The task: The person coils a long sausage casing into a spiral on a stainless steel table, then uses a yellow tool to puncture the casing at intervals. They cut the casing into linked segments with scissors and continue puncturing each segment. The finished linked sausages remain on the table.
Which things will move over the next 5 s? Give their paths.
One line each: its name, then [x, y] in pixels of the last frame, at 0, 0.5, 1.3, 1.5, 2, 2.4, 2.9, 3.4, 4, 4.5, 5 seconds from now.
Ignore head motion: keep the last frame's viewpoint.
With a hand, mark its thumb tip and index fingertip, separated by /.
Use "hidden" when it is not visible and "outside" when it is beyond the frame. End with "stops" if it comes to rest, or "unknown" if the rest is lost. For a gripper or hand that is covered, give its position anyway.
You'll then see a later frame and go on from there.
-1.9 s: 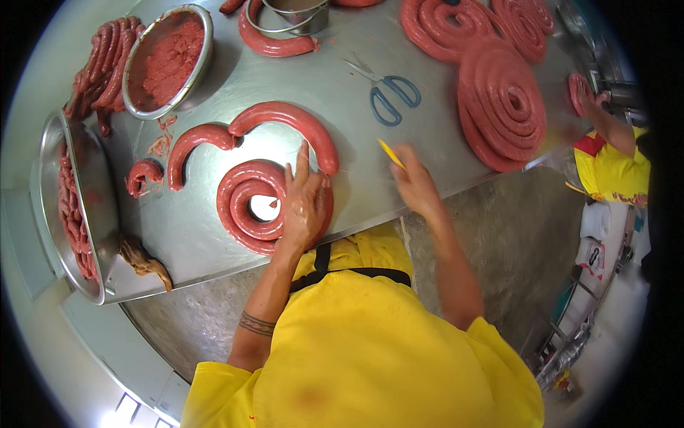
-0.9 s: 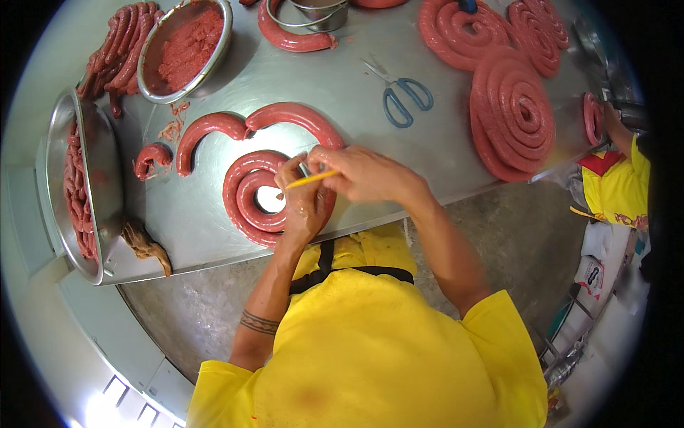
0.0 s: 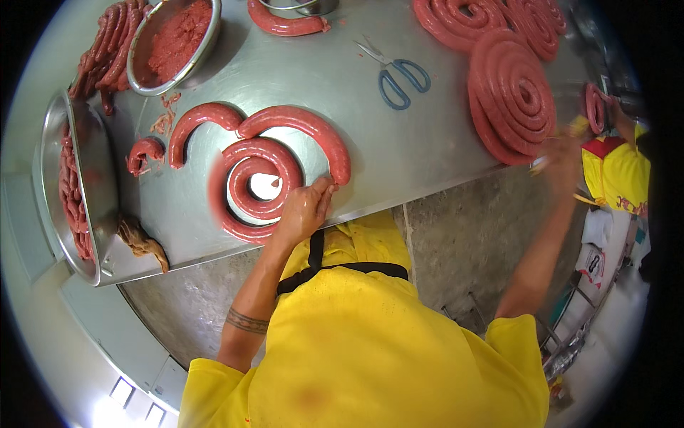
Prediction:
yellow netting needle with twine: [559, 146] [330, 135] [414, 229] [382, 233] [325, 228] [299, 240] [189, 174] [285, 160] [236, 184] [348, 205] [156, 127]
long red sausage tied into links: [269, 150] [261, 147] [286, 103] [281, 109] [265, 120] [262, 120] [222, 143] [229, 137] [230, 129] [246, 123] [214, 157]
left hand: [329, 190]/[331, 187] [235, 197]/[247, 189] [254, 184]/[255, 196] [241, 192]/[246, 203] [252, 201]/[266, 199] [248, 198]/[263, 200] [195, 210]/[222, 204] [203, 186]/[219, 185] [212, 188]/[228, 186] [222, 193]/[234, 199] [195, 203]/[220, 204]
right hand: [561, 143]/[557, 145] [321, 152]/[336, 132] [418, 238]/[426, 242] [380, 239]/[387, 241] [324, 233]/[325, 226] [303, 251]/[297, 238] [179, 187]/[182, 183] [271, 168]/[268, 146] [223, 186]/[223, 175] [339, 207]/[333, 202] [142, 120]/[142, 122]

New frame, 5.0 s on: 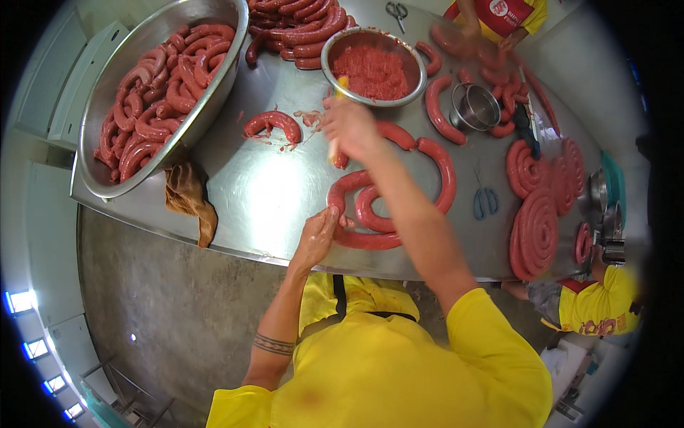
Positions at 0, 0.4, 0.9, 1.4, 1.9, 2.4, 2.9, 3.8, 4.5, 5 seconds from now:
yellow netting needle with twine: [338, 120] [477, 198] [303, 213] [457, 161] [298, 212] [496, 178] [264, 216] [519, 177] [447, 250] [498, 218]
long red sausage tied into links: [376, 182] [389, 174] [381, 181] [374, 170] [360, 178] [343, 175] [344, 184] [356, 180] [380, 195] [358, 172]
left hand: [331, 205]/[344, 220] [326, 209]/[339, 217] [306, 218]/[306, 211] [319, 215]/[321, 218] [286, 233]/[289, 227] [283, 225]/[287, 229] [267, 231]/[270, 236] [294, 234]/[294, 235] [450, 189]/[447, 191] [362, 234]/[351, 224]
right hand: [333, 104]/[326, 104] [477, 193]/[463, 181] [311, 216]/[304, 209] [452, 156]/[442, 159] [308, 217]/[299, 209] [505, 167]/[496, 171] [271, 225]/[261, 216] [531, 166]/[525, 171] [451, 237]/[444, 244] [503, 207]/[496, 211]

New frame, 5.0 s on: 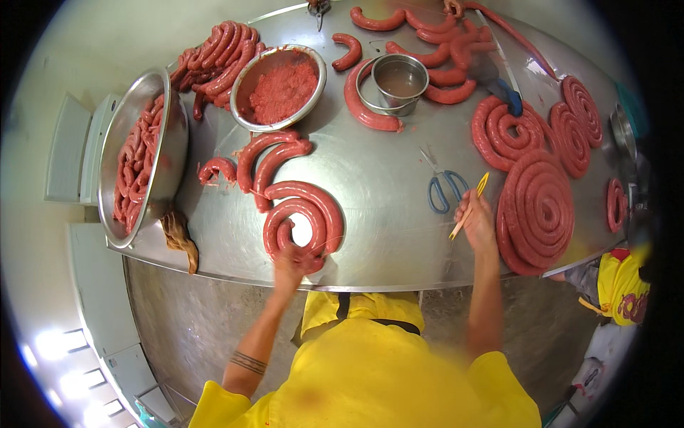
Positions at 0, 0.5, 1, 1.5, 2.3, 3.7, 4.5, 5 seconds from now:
yellow netting needle with twine: [469, 205] [510, 156] [454, 305] [301, 247] [492, 191] [392, 241] [544, 216] [424, 213]
long red sausage tied into links: [293, 190] [283, 194] [287, 195] [275, 198] [282, 204] [278, 195] [276, 202] [278, 204]
left hand: [307, 249]/[297, 241] [336, 238]/[329, 236] [319, 244]/[322, 245] [293, 246]/[301, 249] [319, 253]/[318, 256] [302, 251]/[305, 254] [317, 261]/[317, 262] [254, 253]/[243, 246]
right hand: [474, 189]/[466, 196] [515, 137]/[506, 145] [449, 294]/[444, 289] [293, 249]/[291, 241] [507, 170]/[486, 184] [390, 251]/[392, 241] [533, 204]/[524, 203] [425, 219]/[422, 214]

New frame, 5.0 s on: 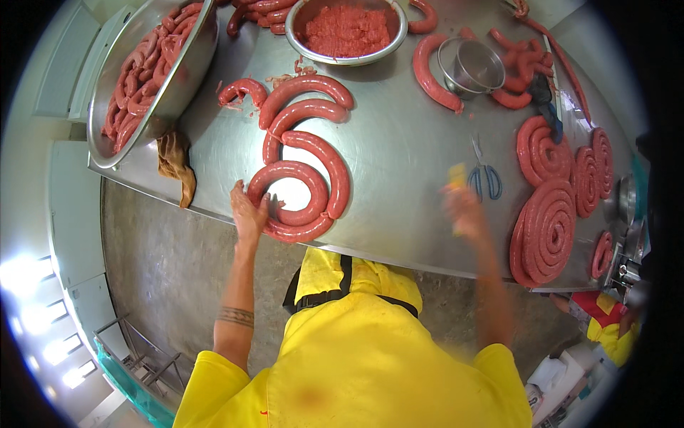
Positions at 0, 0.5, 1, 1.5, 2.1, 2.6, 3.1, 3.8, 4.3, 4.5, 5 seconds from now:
yellow netting needle with twine: [457, 199] [465, 203] [498, 251] [264, 207] [454, 217] [262, 192] [493, 126] [247, 155] [404, 197] [315, 167] [420, 107]
long red sausage tied into links: [307, 147] [350, 141] [341, 127] [327, 126] [328, 127] [325, 127] [321, 132] [318, 133] stops
left hand: [267, 196]/[255, 186] [327, 200]/[336, 209] [312, 200]/[325, 205] [277, 186]/[322, 195] [294, 189]/[305, 196] [280, 186]/[282, 184] [286, 184]/[290, 186] [266, 188]/[272, 191] [268, 186]/[273, 189] [265, 196]/[269, 195] [259, 195]/[264, 199]
right hand: [458, 206]/[454, 199] [461, 212]/[466, 208] [489, 257]/[495, 255] [262, 191]/[261, 196] [455, 206]/[447, 198] [277, 187]/[273, 180] [505, 112]/[494, 124] [253, 156]/[248, 152] [403, 178]/[400, 179] [311, 178]/[308, 160] [413, 92]/[398, 93]

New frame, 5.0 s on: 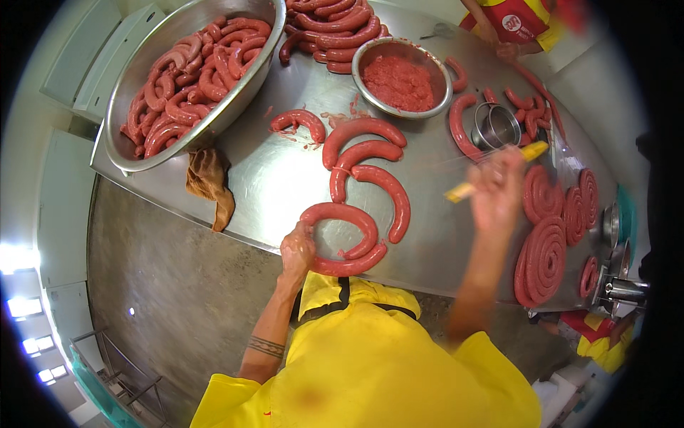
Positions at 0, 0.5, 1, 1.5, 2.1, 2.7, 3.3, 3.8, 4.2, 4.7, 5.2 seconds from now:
yellow netting needle with twine: [496, 171] [360, 240] [297, 174] [417, 228] [336, 105] [294, 243] [408, 164] [439, 260] [330, 206] [397, 147] [345, 199]
left hand: [306, 227]/[309, 230] [296, 220]/[304, 224] [306, 217]/[322, 225] [299, 221]/[309, 225] [318, 231]/[327, 239] [305, 237]/[308, 232] [340, 221]/[340, 221] [308, 220]/[316, 221] [303, 235]/[304, 227] [319, 230]/[322, 230] [310, 230]/[310, 225]
right hand: [492, 160]/[482, 160] [374, 240]/[377, 240] [296, 167]/[290, 169] [410, 211]/[402, 214] [329, 96]/[323, 96] [311, 229]/[305, 225] [422, 135]/[412, 145] [430, 249]/[425, 249] [316, 215]/[310, 208] [415, 125]/[403, 132] [334, 200]/[328, 193]

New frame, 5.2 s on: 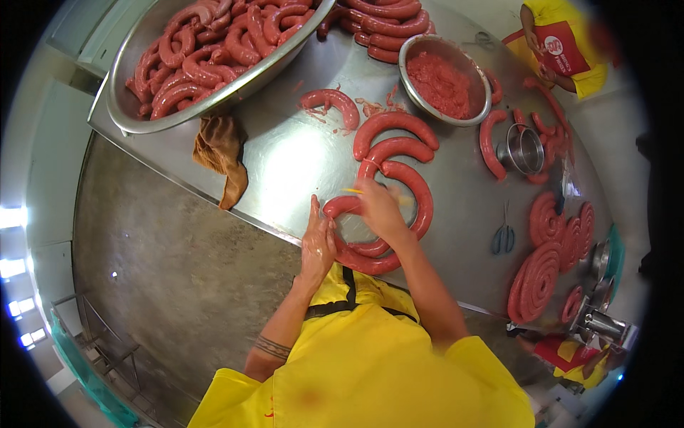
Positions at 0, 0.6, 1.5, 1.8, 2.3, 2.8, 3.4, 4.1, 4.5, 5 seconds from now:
yellow netting needle with twine: [374, 195] [460, 188] [524, 243] [535, 275] [481, 281] [564, 279] [470, 326] [484, 263] [560, 304] [481, 262]
long red sausage tied into links: [391, 172] [395, 173] [426, 195] [447, 211] [439, 207] [440, 203] [434, 202] [437, 204] [434, 206] [443, 207]
left hand: [330, 222]/[330, 216] [340, 231]/[340, 238] [437, 273]/[435, 258] [462, 275]/[462, 278] [455, 255]/[449, 256] [464, 257]/[458, 263] [451, 246]/[451, 249] [455, 259]/[452, 261] [456, 267]/[451, 269] [454, 253]/[454, 250]
right hand: [362, 194]/[357, 186] [485, 174]/[472, 182] [522, 246]/[516, 247] [533, 278]/[529, 277] [478, 283]/[478, 281] [565, 272]/[562, 265] [475, 313]/[475, 306] [486, 267]/[485, 263] [579, 307]/[575, 304] [475, 258]/[477, 251]

